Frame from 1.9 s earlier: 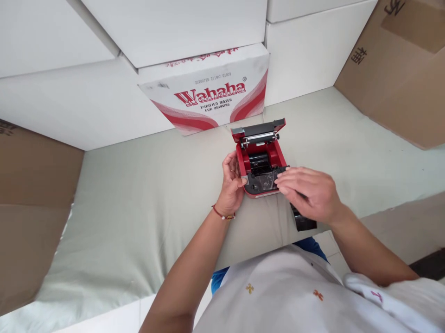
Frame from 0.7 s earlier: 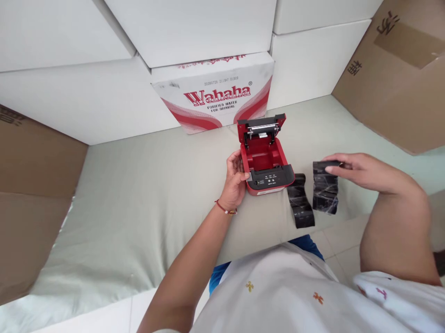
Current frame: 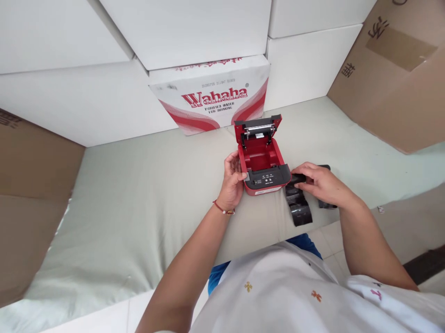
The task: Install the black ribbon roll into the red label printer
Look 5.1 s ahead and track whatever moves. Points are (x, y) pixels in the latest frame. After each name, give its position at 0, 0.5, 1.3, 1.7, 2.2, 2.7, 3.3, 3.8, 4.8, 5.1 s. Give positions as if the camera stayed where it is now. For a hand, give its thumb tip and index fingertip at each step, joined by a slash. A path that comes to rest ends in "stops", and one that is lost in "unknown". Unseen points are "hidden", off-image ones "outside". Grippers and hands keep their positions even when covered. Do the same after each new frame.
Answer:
black ribbon roll, thicker: (298, 192) (298, 172) (260, 162) stops
left hand: (248, 173)/(239, 154) (248, 173)/(239, 154) (248, 172)/(239, 154) (248, 172)/(239, 155) (262, 181)/(242, 156) (260, 180)/(245, 158) (263, 178)/(243, 158) (263, 179)/(241, 164) unknown
right hand: (295, 184)/(287, 177) (292, 165)/(284, 155) (261, 154)/(253, 147) (271, 192)/(261, 188) (273, 194)/(260, 184) (277, 190)/(262, 176) (291, 141)/(286, 123) (272, 135)/(263, 131) (275, 176)/(272, 162) (277, 168)/(272, 161)

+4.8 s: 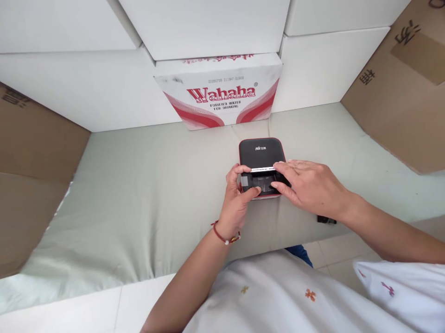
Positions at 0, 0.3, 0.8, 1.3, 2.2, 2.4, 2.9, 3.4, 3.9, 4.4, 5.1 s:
black ribbon roll, thinner: (326, 219) (326, 219) (326, 219) (326, 219) (326, 219) (326, 219) (323, 192) (318, 197) (264, 174) (261, 163) (259, 166)
black ribbon roll, thicker: (259, 167) (259, 167) (259, 167) (259, 167) (258, 164) (271, 173) (285, 221) stops
right hand: (273, 184)/(271, 168) (276, 176)/(272, 167) (266, 207)/(256, 194) (260, 212)/(250, 199) (267, 162)/(263, 158) (282, 167)/(278, 159) (315, 174)/(311, 167) (325, 191)/(318, 185) (266, 163)/(259, 154) (262, 156)/(255, 146) (287, 130)/(282, 126)

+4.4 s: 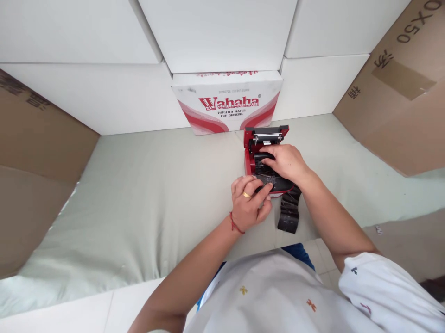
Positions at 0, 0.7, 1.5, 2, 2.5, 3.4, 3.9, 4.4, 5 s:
black ribbon roll, thinner: (264, 165) (263, 167) hidden hidden hidden hidden (262, 166) (271, 162) (319, 185)
left hand: (268, 198)/(274, 187) (275, 197)/(282, 184) (279, 197)/(284, 184) (278, 198)/(284, 187) (273, 201)/(285, 190) (247, 180)/(238, 151) (252, 176)/(244, 157) stops
right hand: (264, 158)/(258, 150) (290, 133)/(284, 130) (288, 173)/(277, 168) (287, 179)/(284, 182) (287, 188)/(272, 177) (290, 195)/(278, 188) (271, 162)/(266, 163) (274, 164)/(271, 158) (310, 178)/(307, 173)

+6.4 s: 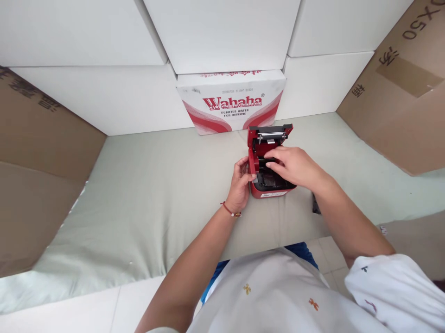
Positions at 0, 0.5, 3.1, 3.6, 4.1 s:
right hand: (270, 163)/(264, 162) (284, 191)/(270, 187) (272, 191)/(263, 185) (272, 206)/(262, 194) (272, 201)/(262, 192)

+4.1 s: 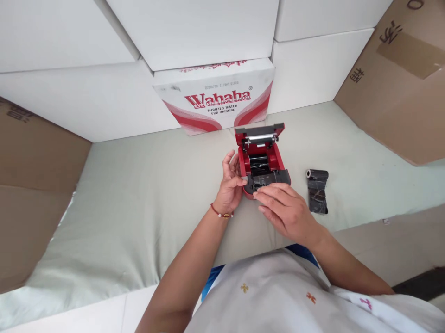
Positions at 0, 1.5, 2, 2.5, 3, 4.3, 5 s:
black ribbon roll, thinner: (318, 186) (318, 186) (318, 185) (311, 199) (260, 161) (260, 168) (260, 168)
black ribbon roll, thicker: (259, 165) (312, 171) (288, 209) stops
left hand: (248, 178)/(235, 153) (241, 170)/(238, 163) (241, 171)/(237, 164) (241, 170)/(237, 164) (242, 170)/(238, 164) (278, 206)/(282, 183) (272, 204)/(279, 183)
right hand: (263, 206)/(252, 196) (311, 165)/(306, 163) (317, 177)/(312, 170) (322, 193)/(311, 181) (265, 160)/(255, 151) (289, 195)/(278, 183) (275, 155)/(265, 145)

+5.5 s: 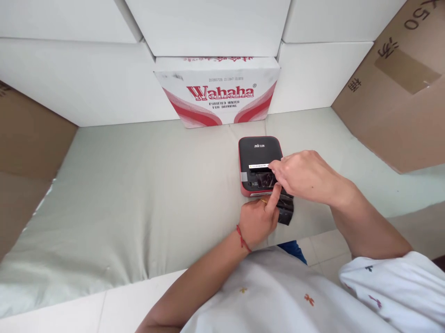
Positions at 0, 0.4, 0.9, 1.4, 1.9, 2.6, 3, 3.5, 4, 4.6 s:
black ribbon roll, thinner: (260, 166) (260, 166) (260, 166) (260, 166) (258, 162) (316, 167) (313, 183) (299, 204) stops
black ribbon roll, thicker: (285, 209) (285, 209) (285, 209) (285, 209) (285, 209) (285, 209) (285, 209) (313, 173) (262, 169) (260, 160)
left hand: (271, 205)/(279, 184) (274, 208)/(283, 187) (247, 173)/(234, 142) (247, 174)/(232, 140) (249, 174)/(241, 143) (248, 174)/(241, 143) (247, 174)/(241, 143) (248, 174)/(242, 143) stops
right hand: (283, 173)/(281, 176) (281, 169)/(272, 168) (281, 195)/(267, 190) (282, 192)/(268, 191) (264, 160)/(257, 159) (313, 165)/(313, 159) (307, 175)/(304, 170) (317, 174)/(310, 164) (265, 160)/(260, 156) (261, 154)/(253, 148)

